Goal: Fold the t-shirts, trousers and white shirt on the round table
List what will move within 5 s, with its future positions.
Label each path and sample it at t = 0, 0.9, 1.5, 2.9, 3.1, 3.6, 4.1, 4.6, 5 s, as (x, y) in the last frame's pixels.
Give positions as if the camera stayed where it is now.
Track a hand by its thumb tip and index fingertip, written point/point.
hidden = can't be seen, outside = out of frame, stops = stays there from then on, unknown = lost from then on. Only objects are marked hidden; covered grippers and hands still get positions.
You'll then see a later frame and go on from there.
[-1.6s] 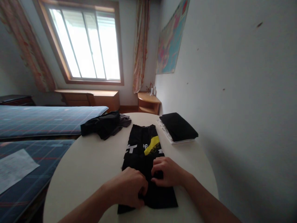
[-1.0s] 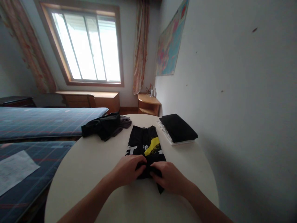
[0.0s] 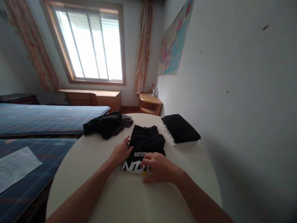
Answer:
black t-shirt with yellow and white print: (146, 149) (143, 184) (143, 184) (143, 184) (143, 183) (142, 184) (143, 174) stops
left hand: (132, 146)/(130, 136) (133, 151)/(132, 145) (130, 152)/(132, 150) (137, 157)/(138, 157) (136, 153)/(138, 154) (131, 152)/(131, 149) (128, 132)/(126, 129) (130, 140)/(131, 132) (132, 158)/(141, 152)
right hand: (144, 180)/(142, 168) (153, 150)/(155, 150) (158, 165)/(159, 162) (150, 158)/(153, 163) (152, 152)/(154, 158) (154, 156)/(159, 155) (157, 136)/(155, 131) (156, 141)/(152, 134) (150, 153)/(145, 138)

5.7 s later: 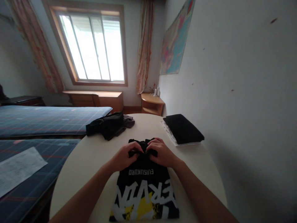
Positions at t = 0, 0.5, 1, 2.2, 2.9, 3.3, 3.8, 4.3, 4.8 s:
left hand: (137, 155)/(142, 153) (135, 142)/(137, 142) (130, 148)/(132, 143) (132, 148)/(133, 141) (129, 145)/(127, 137) (129, 144)/(127, 137) (129, 145)/(128, 134) (131, 147)/(134, 139) (135, 141)/(133, 139)
right hand: (150, 156)/(146, 153) (146, 132)/(146, 132) (156, 140)/(158, 140) (133, 187)/(127, 166) (153, 149)/(155, 141) (155, 144)/(156, 140) (156, 145)/(154, 141) (159, 148)/(154, 140) (158, 139)/(157, 140)

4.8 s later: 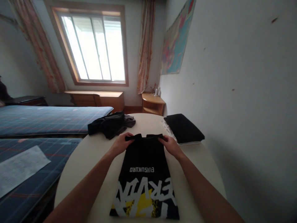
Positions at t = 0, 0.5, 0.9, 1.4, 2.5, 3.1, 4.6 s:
black t-shirt with yellow and white print: (145, 175) (145, 158) (146, 166) (145, 165) (149, 167) (149, 167) (150, 177)
left hand: (136, 140)/(134, 138) (136, 136)/(135, 134) (126, 177)/(129, 174) (131, 176)/(134, 170) (149, 165)/(149, 150) (148, 171)/(154, 159) (136, 148)/(138, 142)
right hand: (158, 138)/(157, 139) (164, 136)/(162, 134) (172, 181)/(165, 175) (160, 175)/(157, 172) (169, 154)/(163, 148) (166, 151)/(161, 150) (148, 159)/(149, 161)

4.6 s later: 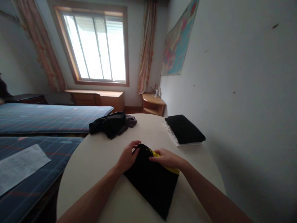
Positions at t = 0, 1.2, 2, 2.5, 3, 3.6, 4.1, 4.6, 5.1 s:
black t-shirt with yellow and white print: (152, 177) (185, 125) (188, 126) (187, 125) stops
black Nike t-shirt: (109, 125) (109, 125) (109, 125) (109, 125) (109, 125) (109, 125) (109, 125) (125, 137) (127, 143)
left hand: (138, 148)/(140, 142) (140, 155)/(140, 144) (140, 155)/(140, 145) (140, 155)/(141, 144) (140, 155)/(140, 144) (125, 136)/(122, 129) (125, 135)/(125, 127) (147, 152)/(152, 147) (144, 156)/(146, 158)
right hand: (150, 159)/(151, 161) (184, 120)/(188, 119) (181, 123)/(180, 125) (174, 121)/(176, 124) (177, 124)/(183, 122) (156, 147)/(158, 140) (157, 147)/(157, 143) (159, 157)/(152, 156) (161, 156)/(156, 155)

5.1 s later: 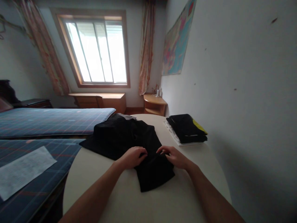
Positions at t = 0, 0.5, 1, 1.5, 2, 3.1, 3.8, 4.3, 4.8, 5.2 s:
black Nike t-shirt: (129, 143) (133, 155) (130, 161) (129, 156) (130, 162) (138, 164) (138, 158) (140, 147) (141, 147) (143, 140)
left hand: (145, 156)/(147, 157) (159, 188)/(161, 160) (141, 153)/(147, 150) (130, 151)/(138, 148) (130, 145)/(133, 144) (143, 157)/(149, 152) (127, 150)/(126, 138) (123, 138)/(119, 130) unknown
right hand: (162, 156)/(157, 154) (161, 155)/(157, 149) (163, 147)/(161, 153) (162, 158)/(159, 145) (162, 154)/(159, 145) (160, 151)/(159, 138) (160, 163)/(160, 145) (165, 144)/(167, 132) (164, 157)/(163, 153) (176, 136)/(176, 135)

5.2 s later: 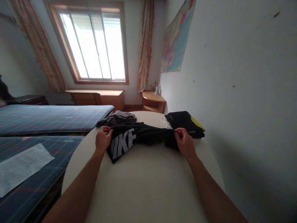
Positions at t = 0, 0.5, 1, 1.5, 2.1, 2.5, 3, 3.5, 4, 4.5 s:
black Nike t-shirt: (142, 136) (146, 138) (149, 137) (149, 139) (148, 140) (149, 137) (152, 139) (151, 140) (150, 141) (148, 148)
left hand: (113, 129)/(110, 128) (129, 146)/(128, 131) (122, 129)/(119, 128) (124, 140)/(126, 129) (122, 136)/(123, 129) (118, 135)/(121, 130) (131, 143)/(132, 135) (124, 131)/(119, 127) (121, 130)/(121, 129) (131, 137)/(132, 135)
right hand: (175, 132)/(174, 132) (162, 144)/(163, 130) (181, 129)/(181, 126) (170, 142)/(164, 130) (165, 140)/(164, 136) (157, 148)/(156, 148) (170, 138)/(169, 134) (161, 141)/(160, 142) (155, 153)/(154, 143) (149, 170)/(148, 170)

